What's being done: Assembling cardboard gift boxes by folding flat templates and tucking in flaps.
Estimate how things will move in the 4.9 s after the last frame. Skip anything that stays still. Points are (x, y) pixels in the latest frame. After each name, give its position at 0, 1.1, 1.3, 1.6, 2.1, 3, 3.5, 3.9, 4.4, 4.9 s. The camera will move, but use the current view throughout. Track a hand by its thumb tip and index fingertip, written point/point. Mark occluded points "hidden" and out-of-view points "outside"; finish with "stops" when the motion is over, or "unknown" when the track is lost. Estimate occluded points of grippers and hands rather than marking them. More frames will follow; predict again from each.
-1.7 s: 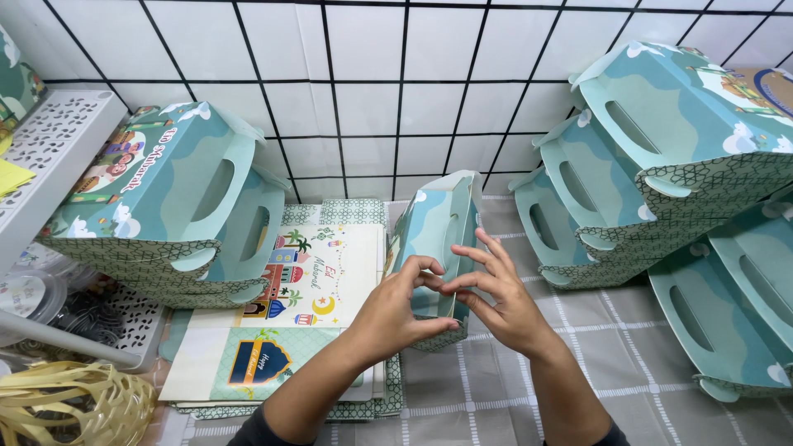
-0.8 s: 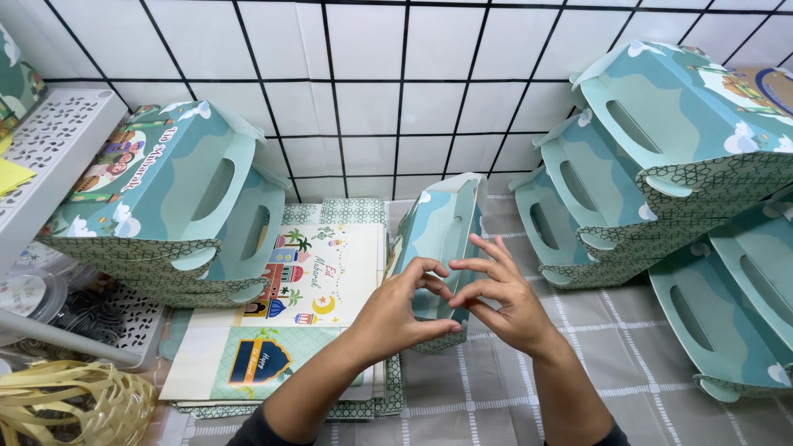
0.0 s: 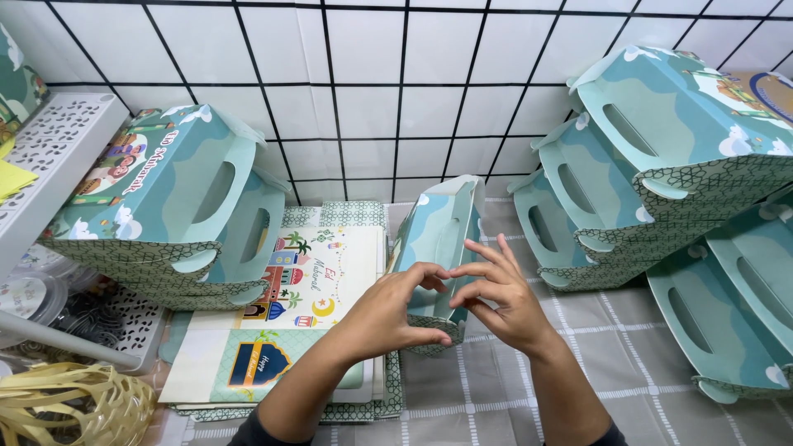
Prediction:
teal gable gift box with handle: (436, 258) (474, 295) (477, 307) (481, 304) (475, 302) (472, 306) (473, 307) (472, 307) (472, 307) (470, 301)
left hand: (447, 342)/(445, 275) (422, 298)/(416, 259) (416, 270)/(402, 229) (415, 275)/(417, 263) (412, 271)/(416, 267) (418, 269)/(418, 276) (417, 263)/(417, 264) (417, 278)/(419, 276) (422, 273)/(422, 271) (419, 259)/(423, 256)
right hand: (453, 299)/(451, 305) (522, 312)/(532, 305) (542, 306)/(550, 304) (545, 283)/(542, 280) (513, 273)/(512, 268) (507, 277)/(506, 271) (508, 277)/(507, 271) (509, 277)/(508, 271) (510, 276)/(509, 271) (510, 270)/(510, 265)

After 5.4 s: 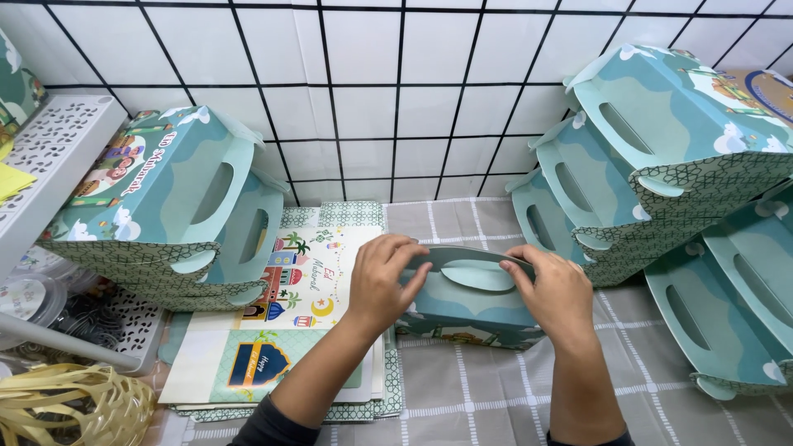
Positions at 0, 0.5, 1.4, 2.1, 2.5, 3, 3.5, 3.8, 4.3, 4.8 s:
teal gable gift box with handle: (468, 295) (467, 279) (445, 256) (444, 265) (445, 263) (442, 263) (442, 262) (443, 255) (446, 250) (466, 301)
left hand: (426, 263)/(425, 252) (442, 292)/(437, 251) (441, 279)/(441, 254) (444, 295)/(443, 255) (450, 295)/(442, 245) (444, 296)/(444, 254) (443, 295)/(444, 251) (441, 280)/(447, 253) (446, 286)/(446, 249) (413, 253)/(390, 204)
right hand: (508, 267)/(510, 264) (519, 274)/(507, 238) (463, 271)/(451, 271) (461, 277)/(484, 229) (447, 277)/(455, 256) (463, 268)/(448, 268) (461, 270)/(447, 269) (448, 280)/(446, 263) (469, 272)/(469, 257) (514, 293)/(513, 288)

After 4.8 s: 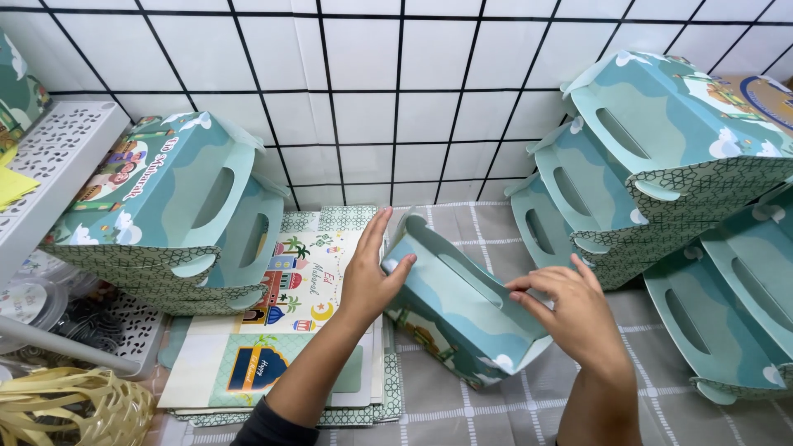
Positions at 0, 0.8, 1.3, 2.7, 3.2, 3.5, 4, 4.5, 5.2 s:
teal gable gift box with handle: (465, 304) (440, 278) (444, 279) (456, 283) (455, 281) (456, 283) (420, 280) (413, 236) (443, 275)
left hand: (411, 256)/(389, 207) (391, 255)/(382, 225) (374, 262)/(373, 240) (383, 271)/(386, 266) (384, 270)/(383, 268) (391, 264)/(389, 258) (363, 236)/(368, 238) (440, 307)/(447, 290) (391, 254)/(388, 210)
right hand: (512, 295)/(511, 290) (459, 239)/(460, 233) (404, 260)/(406, 256) (394, 279)/(396, 242) (401, 275)/(404, 245) (404, 274)/(405, 242) (411, 260)/(407, 234) (430, 250)/(447, 214) (488, 253)/(483, 247)

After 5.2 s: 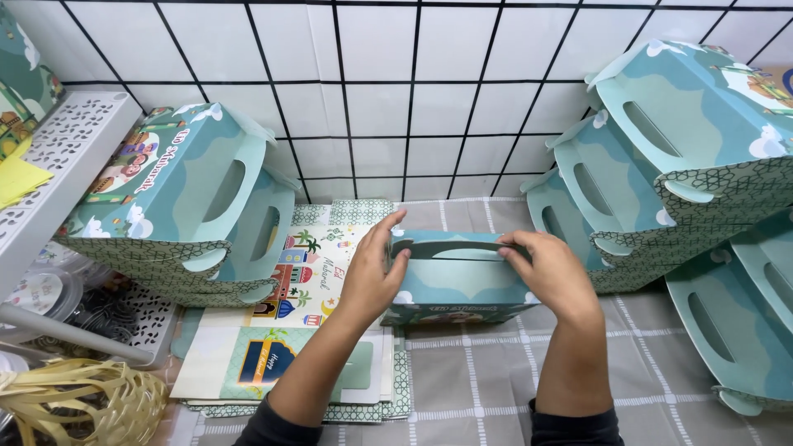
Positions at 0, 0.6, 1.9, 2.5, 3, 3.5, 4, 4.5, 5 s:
teal gable gift box with handle: (458, 275) (500, 287) (453, 239) (341, 170) (295, 174) (297, 173) (297, 175) (302, 179) (326, 192)
cream Eid Mubarak box template: (304, 310) (304, 310) (304, 310) (304, 310) (304, 310) (296, 306) (317, 303) (420, 288) (428, 287)
left hand: (406, 252)/(403, 207) (433, 278)/(437, 268) (444, 295)/(415, 212) (360, 232)/(254, 177) (325, 227)/(219, 177) (332, 225)/(232, 174) (330, 227)/(235, 175) (331, 238)/(247, 182) (347, 263)/(280, 216)
right hand: (506, 253)/(501, 247) (466, 268)/(464, 264) (460, 236)/(459, 225) (430, 258)/(429, 238) (364, 258)/(375, 223) (350, 263)/(362, 227) (378, 236)/(385, 223) (486, 219)/(490, 208) (424, 227)/(429, 216)

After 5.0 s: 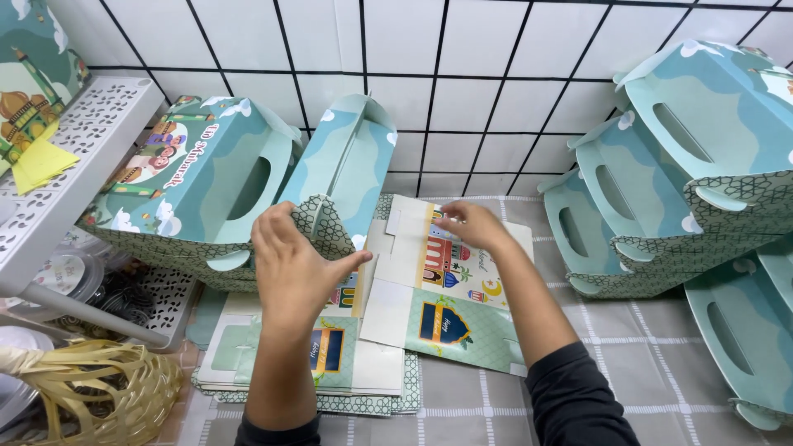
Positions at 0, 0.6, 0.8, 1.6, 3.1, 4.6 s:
teal gable gift box with handle: (341, 183) (360, 211) (363, 182) (102, 113) (139, 116) (139, 116)
cream Eid Mubarak box template: (446, 285) (442, 290) (442, 290) (442, 290) (448, 290) (475, 256)
left hand: (362, 256)/(298, 206) (276, 216)/(185, 172) (137, 220)/(70, 197) (129, 222)/(33, 212) (372, 233)/(360, 219) (427, 273)/(345, 212)
right hand: (439, 223)/(444, 212) (408, 227)/(395, 214) (440, 211)/(422, 195) (205, 138)/(234, 101) (425, 396)/(416, 317) (525, 264)/(542, 252)

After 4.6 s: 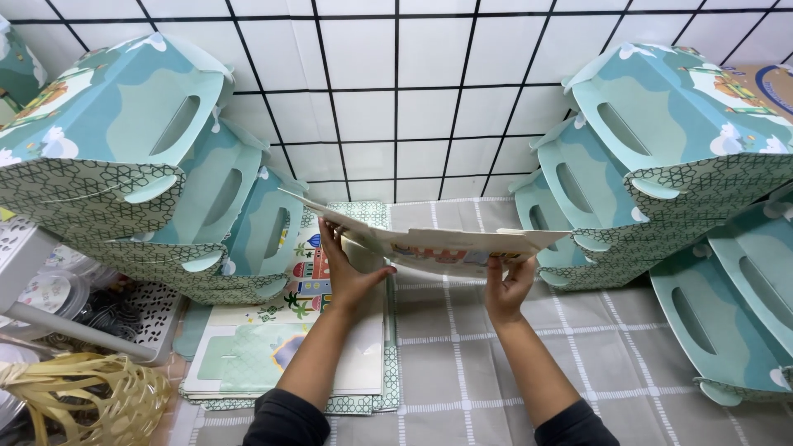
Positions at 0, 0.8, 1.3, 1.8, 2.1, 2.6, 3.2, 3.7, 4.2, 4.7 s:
cream Eid Mubarak box template: (428, 248) (440, 218) (434, 232) (442, 242) (414, 246) (417, 258) (413, 257) (442, 219) (457, 245) (417, 244)
left hand: (401, 272)/(321, 219) (345, 232)/(338, 218) (316, 231)/(316, 216) (313, 246)/(307, 241) (310, 237)/(305, 229) (326, 242)/(319, 215) (342, 253)/(330, 252) (375, 278)/(361, 278) (406, 342)/(429, 318) (448, 363)/(418, 247)
right hand: (492, 257)/(508, 245) (501, 249)/(507, 237) (508, 240)/(597, 214) (484, 256)/(544, 228) (488, 248)/(522, 241) (478, 269)/(487, 270) (485, 264)/(488, 262) (526, 248)/(590, 221) (532, 266)/(490, 239) (497, 297)/(467, 284)

